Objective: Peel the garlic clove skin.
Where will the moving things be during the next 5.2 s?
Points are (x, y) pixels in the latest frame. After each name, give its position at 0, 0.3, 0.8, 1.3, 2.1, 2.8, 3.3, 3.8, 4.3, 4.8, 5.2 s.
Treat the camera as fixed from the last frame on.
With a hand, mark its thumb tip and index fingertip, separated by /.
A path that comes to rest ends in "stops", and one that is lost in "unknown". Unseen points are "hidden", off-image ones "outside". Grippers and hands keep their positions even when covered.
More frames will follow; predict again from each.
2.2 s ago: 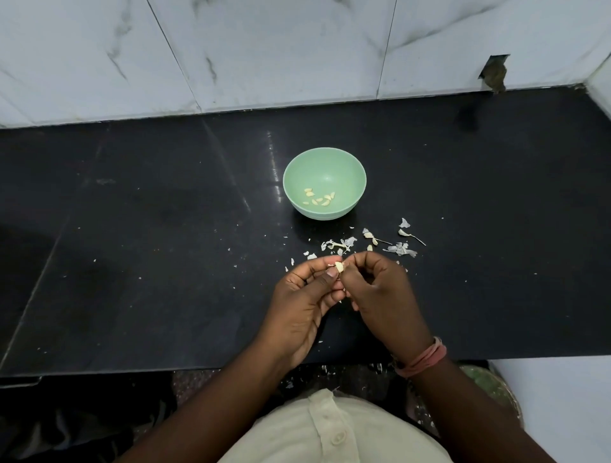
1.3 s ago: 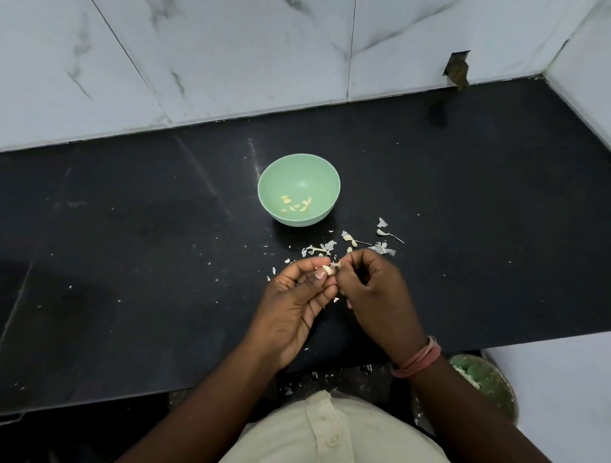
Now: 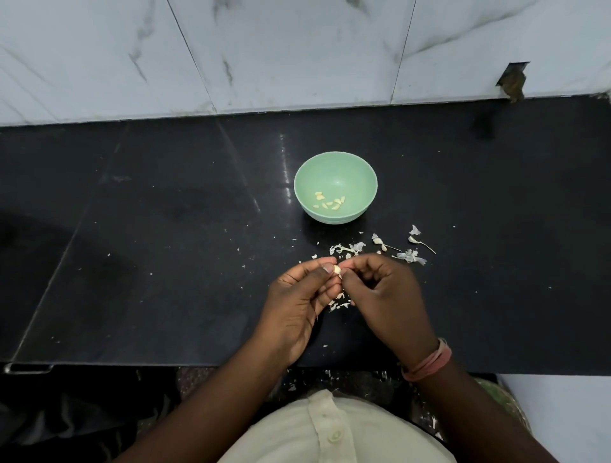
small pale garlic clove: (337, 270) (337, 271) (338, 269) (339, 267) (329, 260) (328, 266) (328, 271) (332, 268) stops
left hand: (331, 270)/(335, 262) (332, 269)/(337, 262) (331, 267)/(337, 261) (334, 261)/(341, 255) (327, 266)/(331, 252) (329, 274)/(328, 257) (327, 276)/(325, 260) (330, 273)/(313, 251) (331, 274)/(315, 249) (331, 270)/(320, 248) (333, 274)/(325, 252)
right hand: (344, 273)/(339, 270) (342, 274)/(340, 279) (344, 273)/(342, 279) (342, 269)/(343, 276) (358, 257)/(350, 259) (350, 263)/(346, 262) (335, 275)/(334, 275) (337, 272)/(345, 282) (337, 273)/(349, 285) (333, 271)/(343, 280) (335, 275)/(341, 284)

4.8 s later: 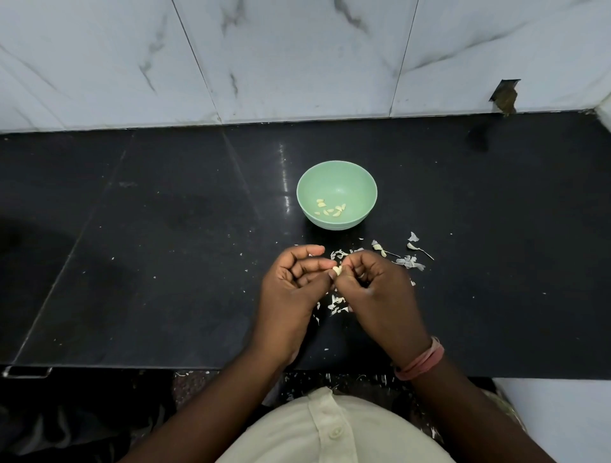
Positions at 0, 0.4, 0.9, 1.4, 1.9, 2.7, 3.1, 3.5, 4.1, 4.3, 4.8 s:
small pale garlic clove: (337, 270) (338, 273) (330, 273) (328, 273) (324, 273) (320, 275) (336, 285) (347, 283) (343, 207) hidden hidden
left hand: (333, 273)/(322, 251) (335, 277)/(328, 255) (328, 273)/(322, 253) (324, 277)/(324, 258) (323, 275)/(325, 260) (319, 282)/(312, 270) (335, 289)/(326, 277) (344, 286)/(327, 266) (320, 216)/(330, 213) (330, 211)/(339, 210) (368, 242)/(375, 251)
right hand: (335, 274)/(345, 283) (337, 278)/(343, 287) (351, 270)/(348, 274) (355, 272)/(354, 271) (353, 258)/(370, 288) (367, 292)/(355, 286) (347, 292)/(338, 263) (354, 284)/(355, 267) (355, 212)/(343, 200) (361, 213)/(354, 203) (413, 244)/(407, 249)

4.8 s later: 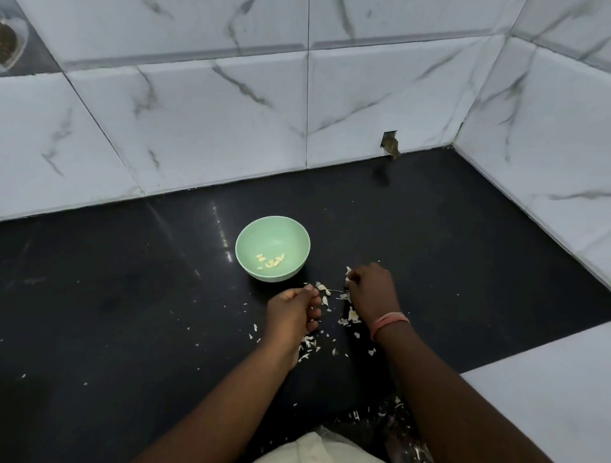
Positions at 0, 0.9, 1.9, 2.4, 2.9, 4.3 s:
garlic clove with thin stem: (348, 280) (341, 288) (331, 292) (320, 306) (306, 305) (310, 304)
left hand: (311, 287)/(319, 293) (306, 304)/(311, 298) (305, 304)/(312, 299) (314, 310)/(318, 310) (306, 314)/(309, 310) (304, 307)/(308, 305)
right hand: (351, 278)/(346, 284) (346, 291)/(342, 290) (337, 287)/(333, 293) (320, 315)/(323, 300) (313, 309)/(309, 308) (314, 304)/(310, 315)

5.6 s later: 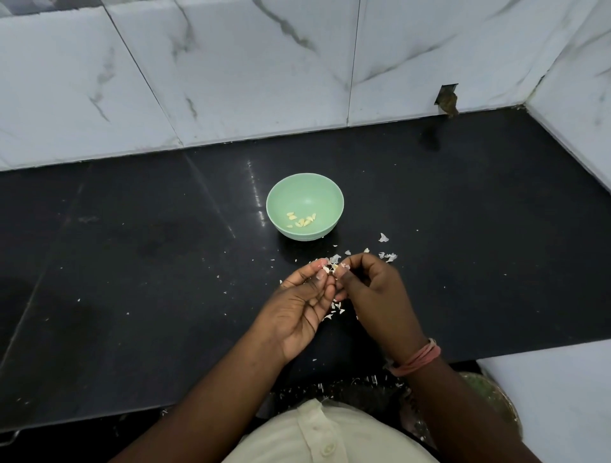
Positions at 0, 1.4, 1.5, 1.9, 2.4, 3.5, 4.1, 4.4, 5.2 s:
garlic clove with thin stem: (329, 268) (334, 256) (333, 257) (324, 260) (324, 263) (325, 262) (327, 269) (323, 266) (319, 246)
left hand: (329, 278)/(329, 263) (329, 266)/(334, 255) (328, 261)/(335, 255) (323, 261)/(328, 261) (323, 264)/(327, 263) (320, 265)/(317, 258) (324, 272)/(311, 263) (317, 266)/(306, 262) (315, 243)/(295, 243)
right hand: (341, 270)/(338, 272) (337, 260)/(339, 268) (338, 262)/(339, 268) (343, 255)/(335, 261) (346, 273)/(337, 260) (355, 251)/(354, 217) (336, 268)/(335, 239) (344, 259)/(351, 245) (325, 250)/(328, 226)

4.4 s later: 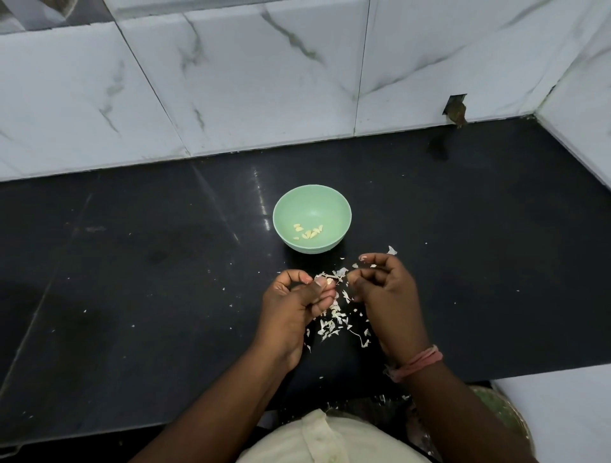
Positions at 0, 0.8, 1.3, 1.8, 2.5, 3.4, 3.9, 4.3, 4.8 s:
garlic clove with thin stem: (330, 282) (327, 262) (311, 256) (301, 238) hidden hidden hidden hidden hidden
small cream garlic clove: hidden hidden hidden hidden (375, 277) (349, 285) (342, 288) stops
left hand: (324, 282)/(313, 278) (323, 259)/(303, 259) (312, 257)/(302, 254) (302, 240)/(291, 241) (310, 275)/(319, 278) (347, 290)/(348, 284) (343, 295)/(340, 286) (342, 294)/(341, 286) (330, 292)/(340, 276)
right hand: (351, 275)/(359, 261) (333, 266)/(336, 242) (344, 257)/(356, 251) (339, 262)/(348, 263) (378, 271)/(377, 285) (353, 287)/(348, 293) (351, 289)/(343, 290) (345, 292)/(345, 297) (340, 292)/(343, 302)

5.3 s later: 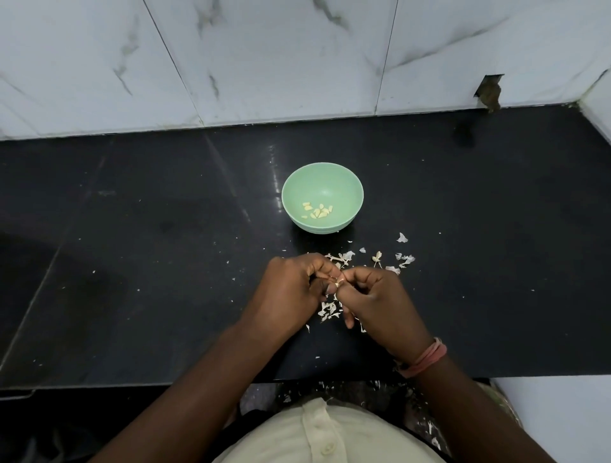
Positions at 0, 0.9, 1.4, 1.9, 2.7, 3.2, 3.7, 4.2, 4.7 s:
small cream garlic clove: (338, 283) (337, 267) (326, 268) (330, 271) (329, 280) (328, 293) (329, 280) (334, 279) (335, 278)
left hand: (325, 282)/(338, 279) (331, 272)/(336, 264) (324, 274)/(329, 266) (326, 276)/(331, 272) (329, 281)/(335, 288) (333, 303)/(332, 301) (333, 290)/(337, 284) (326, 274)/(333, 278) (330, 277)/(337, 277)
right hand: (333, 286)/(335, 299) (342, 268)/(337, 278) (364, 273)/(347, 279) (338, 272)/(333, 273) (332, 276)/(331, 280) (330, 288)/(331, 295) (344, 274)/(338, 283) (336, 279)/(329, 285) (341, 277)/(336, 281)

